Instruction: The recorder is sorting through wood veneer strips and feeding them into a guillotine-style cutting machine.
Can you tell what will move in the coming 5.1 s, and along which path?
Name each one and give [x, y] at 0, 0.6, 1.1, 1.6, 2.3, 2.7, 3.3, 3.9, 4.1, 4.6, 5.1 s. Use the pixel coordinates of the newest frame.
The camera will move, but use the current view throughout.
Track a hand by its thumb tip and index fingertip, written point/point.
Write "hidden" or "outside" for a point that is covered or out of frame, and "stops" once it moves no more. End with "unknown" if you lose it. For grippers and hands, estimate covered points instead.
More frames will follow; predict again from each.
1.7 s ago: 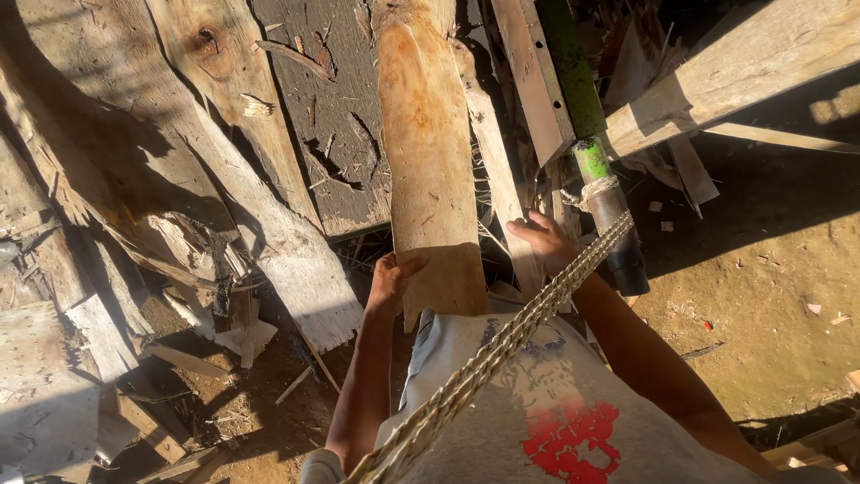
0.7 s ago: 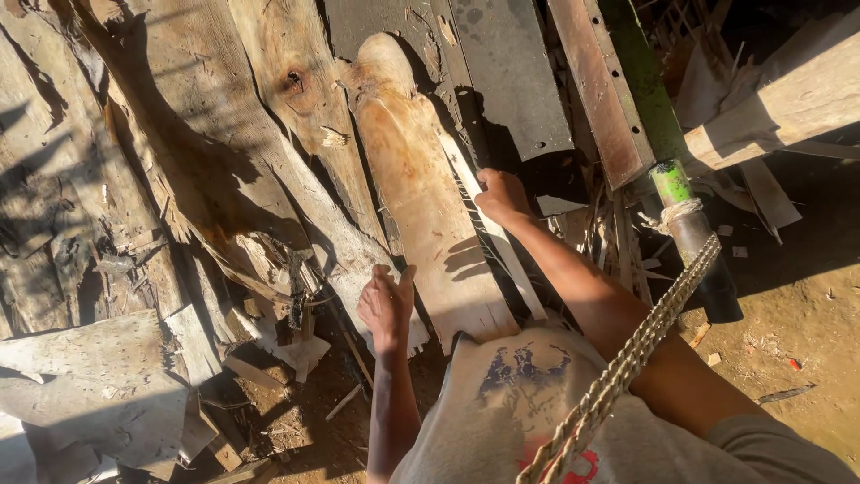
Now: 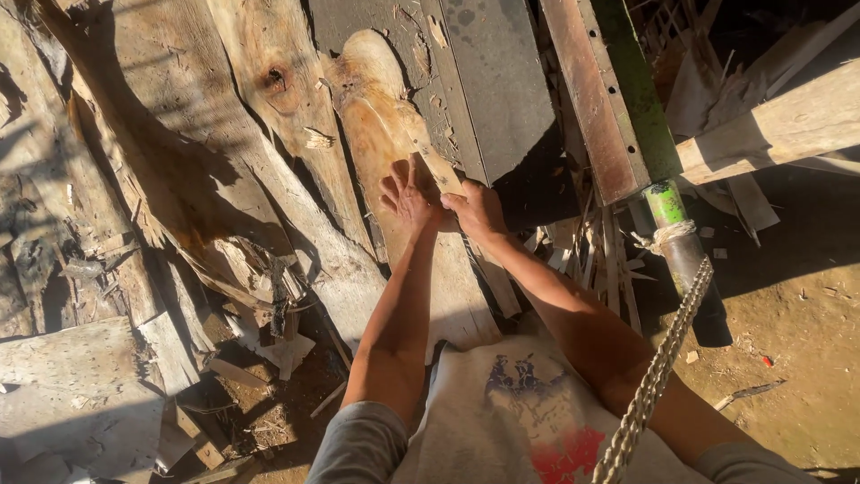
wide orange-tan veneer sheet: [410, 195] [407, 203] [399, 195] [383, 170] [370, 188] [308, 249] [112, 56] [412, 13] [423, 38] [427, 53] [411, 60]
narrow pale veneer strip: [468, 222] [524, 332] [593, 233] [593, 254] hidden hidden hidden hidden hidden hidden hidden
green cutter lever with rusty blade: [618, 114] [618, 114] [618, 114] [618, 114] [618, 114] [618, 114] [618, 114] [618, 114] [513, 78] [496, 105] [488, 110]
left hand: [427, 182]/[409, 153] [433, 183]/[408, 160] [418, 265]/[378, 253] [372, 264]/[363, 238] [331, 236]/[333, 213] [238, 284]/[236, 241] [306, 260]/[312, 237] [433, 178]/[417, 154] [431, 177]/[417, 153] [435, 179]/[417, 152] [418, 175]/[412, 152]
right hand: [440, 201]/[448, 199] [546, 351]/[540, 343] [594, 272]/[595, 265] [569, 292]/[588, 262] [470, 275]/[490, 221] [377, 167]/[360, 129] [213, 112]/[242, 105] [579, 262]/[563, 250] [588, 284]/[586, 246] [542, 306]/[566, 253] [545, 302]/[570, 244]

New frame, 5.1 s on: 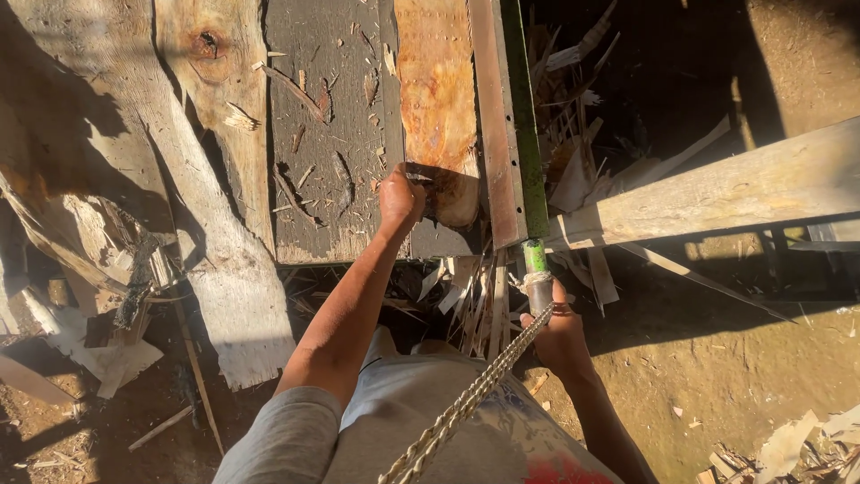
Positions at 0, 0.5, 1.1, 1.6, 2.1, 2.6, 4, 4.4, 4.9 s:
wide orange-tan veneer sheet: [437, 87] [445, 83] [444, 62] [444, 62] [434, 58] [438, 84] [466, 32] [449, 65] [457, 63]
green cutter lever with rusty blade: [509, 148] [516, 148] [538, 124] [504, 125] [511, 121] [514, 132] [571, 109] stops
left hand: [406, 188]/[403, 167] [417, 181]/[408, 173] [646, 301]/[602, 288] [555, 304]/[534, 298] [434, 202]/[392, 181] [422, 204]/[403, 183] [409, 176]/[407, 172] [384, 223]/[374, 214] [430, 192]/[425, 168]
right hand: [524, 317]/[547, 273] [526, 313]/[543, 276] [553, 323]/[561, 313] [503, 324]/[507, 310] [511, 320]/[523, 298] [520, 301]/[531, 284] [439, 212]/[464, 190] [442, 233]/[463, 210] [434, 276]/[441, 241]

